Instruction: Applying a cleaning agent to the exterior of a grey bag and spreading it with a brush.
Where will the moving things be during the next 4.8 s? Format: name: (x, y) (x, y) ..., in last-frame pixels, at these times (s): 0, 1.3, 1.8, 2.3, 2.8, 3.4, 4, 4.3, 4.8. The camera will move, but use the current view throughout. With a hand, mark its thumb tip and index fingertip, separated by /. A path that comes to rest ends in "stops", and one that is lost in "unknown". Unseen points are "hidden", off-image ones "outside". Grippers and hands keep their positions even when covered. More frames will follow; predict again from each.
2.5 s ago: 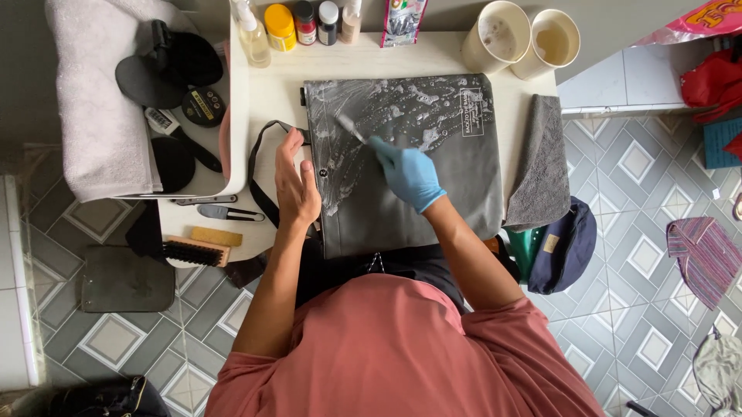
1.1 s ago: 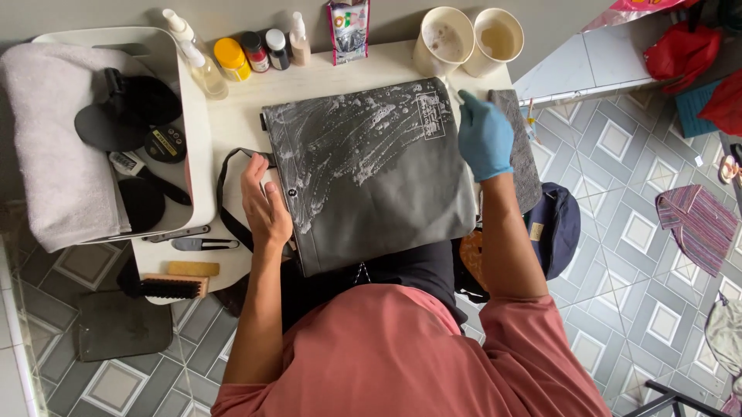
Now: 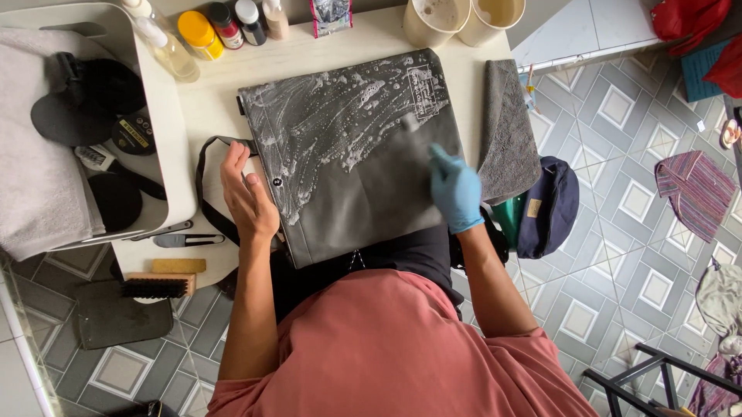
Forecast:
white toothbrush: (423, 138) (457, 140) (415, 153) (358, 196) (399, 154) (439, 118) (365, 131) (377, 107) (443, 82)
right hand: (436, 165)/(433, 150) (451, 175)/(451, 157) (425, 182)/(424, 164) (383, 205)/(379, 189) (411, 180)/(408, 173) (431, 140)/(430, 126) (387, 146)/(382, 133) (404, 124)/(400, 108) (441, 102)/(443, 85)

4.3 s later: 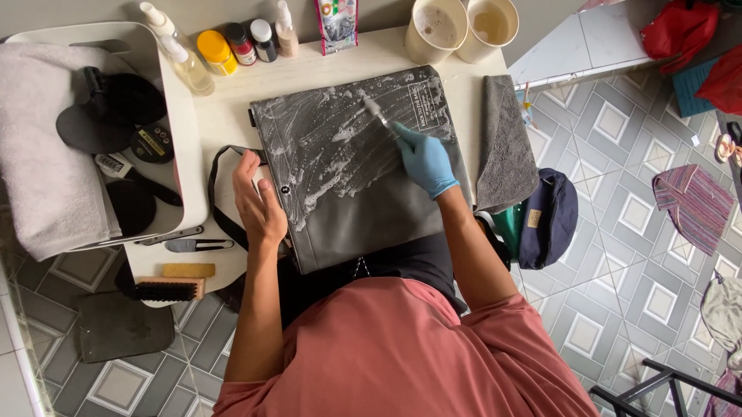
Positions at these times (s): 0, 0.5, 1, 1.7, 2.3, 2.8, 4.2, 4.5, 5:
white toothbrush: (381, 118) (443, 96) (435, 90) (378, 128) (426, 124) (396, 165) (298, 137) (297, 177) (460, 142)
left hand: (262, 182)/(251, 154) (260, 182)/(250, 155) (260, 183)/(249, 156) (261, 184)/(249, 155) (264, 184)/(253, 154) (265, 183)/(254, 154) (260, 184)/(248, 154) (260, 183)/(247, 154) (285, 178)/(267, 155)
right hand: (407, 135)/(403, 120) (442, 114)/(443, 98) (432, 109)/(431, 96) (393, 151)/(388, 135) (431, 150)/(428, 132) (417, 179)/(413, 166) (321, 146)/(310, 134) (330, 190)/(321, 178) (472, 159)/(473, 155)

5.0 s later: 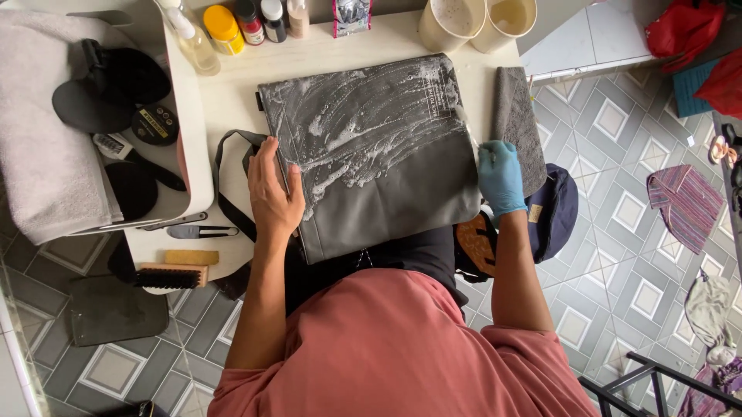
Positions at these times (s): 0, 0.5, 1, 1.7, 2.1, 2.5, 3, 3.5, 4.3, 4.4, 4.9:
grey bag with strap: (369, 156) (361, 151) (356, 138) stops
white toothbrush: (471, 133) (454, 107) (443, 64) (469, 32) (457, 137) (457, 128) (405, 144) (435, 126) (435, 141) (439, 146) (389, 196)
right hand: (482, 151)/(483, 147) (461, 121)/(462, 117) (458, 86)/(460, 80) (480, 48)/(473, 35) (453, 163)/(453, 159) (454, 158)/(454, 146) (425, 162)/(421, 145) (438, 156)/(436, 138) (437, 175)/(434, 153) (439, 179)/(437, 158) (416, 207)/(410, 192)

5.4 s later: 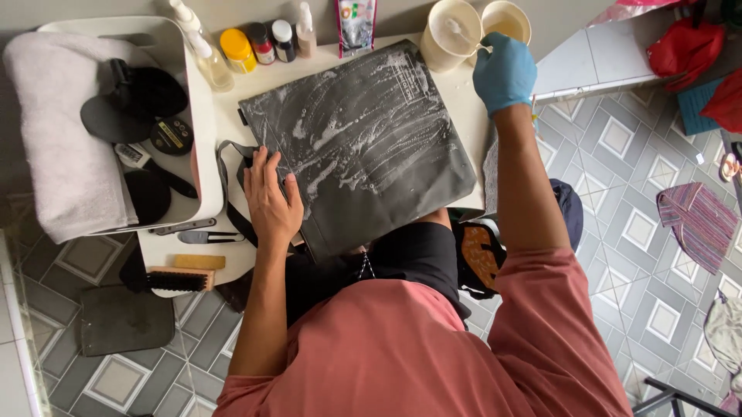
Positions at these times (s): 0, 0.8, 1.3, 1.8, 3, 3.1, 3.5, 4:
white toothbrush: (472, 42) (445, 155) (461, 182) (428, 209) (450, 219) (441, 220) (487, 179) (412, 189)
right hand: (485, 54)/(483, 47) (465, 164)/(458, 152) (459, 212)/(457, 197) (450, 228)/(448, 211) (461, 241)/(462, 223) (456, 241)/(455, 223) (480, 214)/(482, 194) (437, 209)/(432, 192)

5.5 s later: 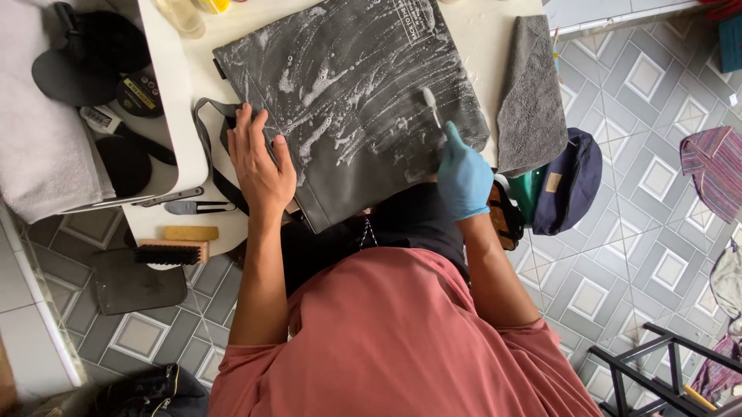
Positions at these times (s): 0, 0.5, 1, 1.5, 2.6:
white toothbrush: (436, 114) outside outside (343, 166) (343, 169)
left hand: (278, 135)/(264, 111) (275, 137)/(264, 114) (262, 137)/(261, 115) (235, 142)/(244, 121) (237, 144)/(246, 122)
right hand: (439, 153)/(434, 127) outside (483, 4)/outside (376, 178)/(366, 160) (370, 185)/(354, 175)

